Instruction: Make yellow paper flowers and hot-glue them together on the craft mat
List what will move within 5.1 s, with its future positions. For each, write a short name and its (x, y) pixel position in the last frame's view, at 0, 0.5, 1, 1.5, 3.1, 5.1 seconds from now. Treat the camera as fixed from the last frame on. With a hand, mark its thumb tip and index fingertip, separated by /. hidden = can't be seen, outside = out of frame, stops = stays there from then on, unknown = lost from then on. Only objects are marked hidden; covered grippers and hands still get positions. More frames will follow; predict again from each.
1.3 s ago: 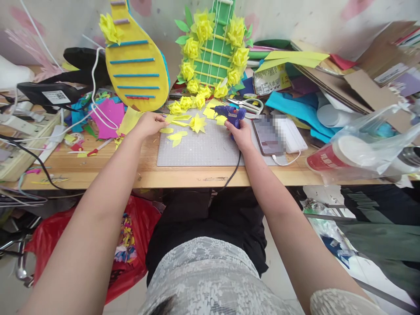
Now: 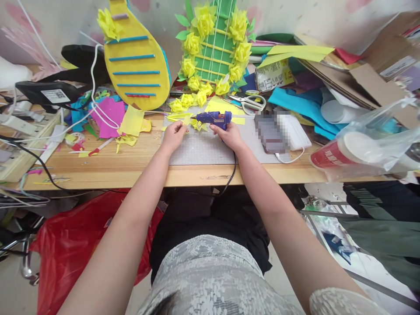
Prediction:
blue hot glue gun: (217, 118) (215, 118) (215, 118) (215, 119) (229, 116) (232, 117)
small yellow paper petal: (186, 122) (187, 122) (187, 123) (187, 123) (172, 126) (187, 121)
left hand: (186, 127)/(185, 133) (188, 129)/(185, 134) (187, 129)/(185, 134) (186, 129)/(185, 134) (176, 117)/(178, 112) (191, 113)/(187, 112)
right hand: (209, 125)/(215, 129) (208, 126)/(214, 130) (208, 125)/(214, 129) (207, 125)/(214, 129) (222, 123)/(230, 117) unknown

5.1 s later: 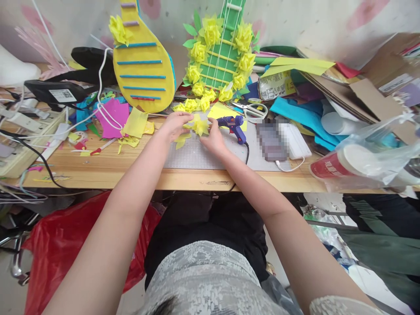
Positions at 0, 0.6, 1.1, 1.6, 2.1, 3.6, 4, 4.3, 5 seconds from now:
yellow paper flower: (199, 126) (192, 128) (194, 127) (194, 127) (194, 127) (193, 128) (193, 128) (192, 128) (188, 123)
left hand: (194, 118)/(190, 117) (186, 128)/(182, 126) (191, 126)/(188, 126) (191, 128)/(189, 128) (193, 129)/(186, 122) (194, 132)/(190, 121) (194, 133)/(189, 122) (194, 133)/(189, 123) (184, 122)/(179, 117)

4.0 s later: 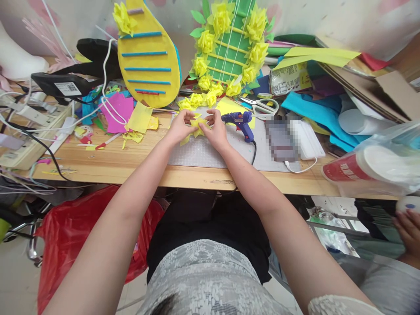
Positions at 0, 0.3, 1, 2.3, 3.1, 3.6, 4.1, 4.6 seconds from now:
yellow paper flower: (198, 124) (197, 124) (193, 118) (183, 101) (200, 116) (199, 116) (197, 114) (206, 90)
left hand: (199, 129)/(194, 117) (199, 129)/(194, 118) (189, 118)/(184, 112) (191, 109)/(180, 91) (205, 124)/(202, 109) (200, 125)/(197, 107) (200, 123)/(200, 102) (204, 99)/(202, 81)
right hand: (199, 125)/(205, 112) (199, 125)/(204, 113) (203, 114)/(204, 110) (199, 122)/(205, 130) (202, 115)/(209, 116) (200, 122)/(208, 114) (200, 120)/(210, 114) (201, 129)/(209, 119)

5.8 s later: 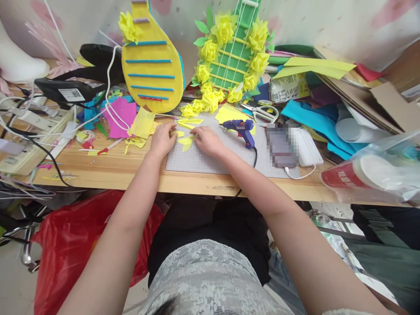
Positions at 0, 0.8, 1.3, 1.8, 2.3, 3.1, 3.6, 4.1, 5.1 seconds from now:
blue hot glue gun: (242, 127) (242, 127) (242, 127) (242, 127) (242, 127) (242, 127) (242, 127) (242, 127) (253, 115)
yellow petal-shaped paper cutouts: (186, 143) (186, 143) (186, 143) (186, 143) (190, 142) (191, 141) (191, 139) (167, 129) (166, 131)
left hand: (175, 134)/(177, 126) (177, 137)/(175, 128) (177, 137)/(174, 133) (178, 135)/(174, 134) (187, 146)/(185, 139) (187, 146)/(186, 133) (186, 142)/(187, 133) (165, 133)/(166, 123) (206, 120)/(208, 125)
right hand: (197, 139)/(191, 135) (199, 140)/(196, 134) (200, 139)/(197, 134) (200, 139)/(197, 133) (202, 137)/(199, 131) (202, 138)/(196, 129) (203, 138)/(198, 127) (205, 133)/(202, 127) (239, 121)/(239, 123)

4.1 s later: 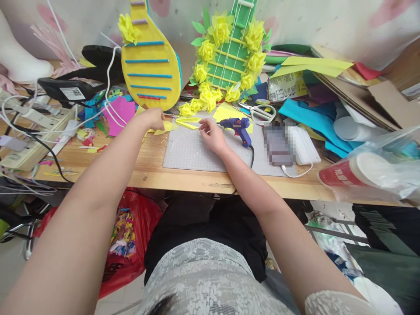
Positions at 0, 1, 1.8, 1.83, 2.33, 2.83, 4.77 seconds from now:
blue hot glue gun: (238, 125) (248, 113) (205, 111) (204, 111) (217, 113) (270, 105) (180, 117)
rectangular yellow paper sheet: (140, 111) (140, 111) (143, 121) (143, 121) (141, 95) (225, 114) (147, 116)
left hand: (162, 131)/(164, 121) (202, 118)/(204, 123) (146, 119)/(131, 107) (146, 120)/(131, 107) (139, 102)/(140, 100) (218, 118)/(217, 114) (137, 113)/(134, 103)
right hand: (202, 132)/(198, 125) (235, 119)/(235, 121) (192, 122)/(196, 117) (192, 122)/(196, 117) (205, 119)/(209, 117) (253, 112)/(257, 111) (174, 129)/(181, 115)

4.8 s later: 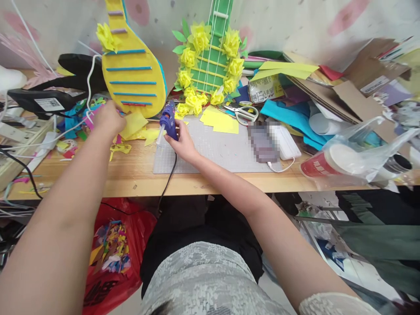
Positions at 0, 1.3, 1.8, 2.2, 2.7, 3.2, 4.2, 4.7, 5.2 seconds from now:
blue hot glue gun: (168, 123) (109, 128) (117, 132) stops
rectangular yellow paper sheet: (133, 123) (114, 111) stops
yellow paper strip: hidden hidden hidden hidden (216, 117) (219, 105) (201, 137) stops
left hand: (124, 121)/(119, 111) (117, 137)/(112, 134) (121, 139)/(115, 130) unknown
right hand: (163, 135)/(168, 120) (189, 134)/(193, 124) (199, 132)/(202, 125) (205, 129)/(205, 126) (226, 120)/(220, 115) (228, 113)/(226, 107) (212, 137)/(212, 123) (214, 138)/(211, 124) (216, 137)/(208, 126)

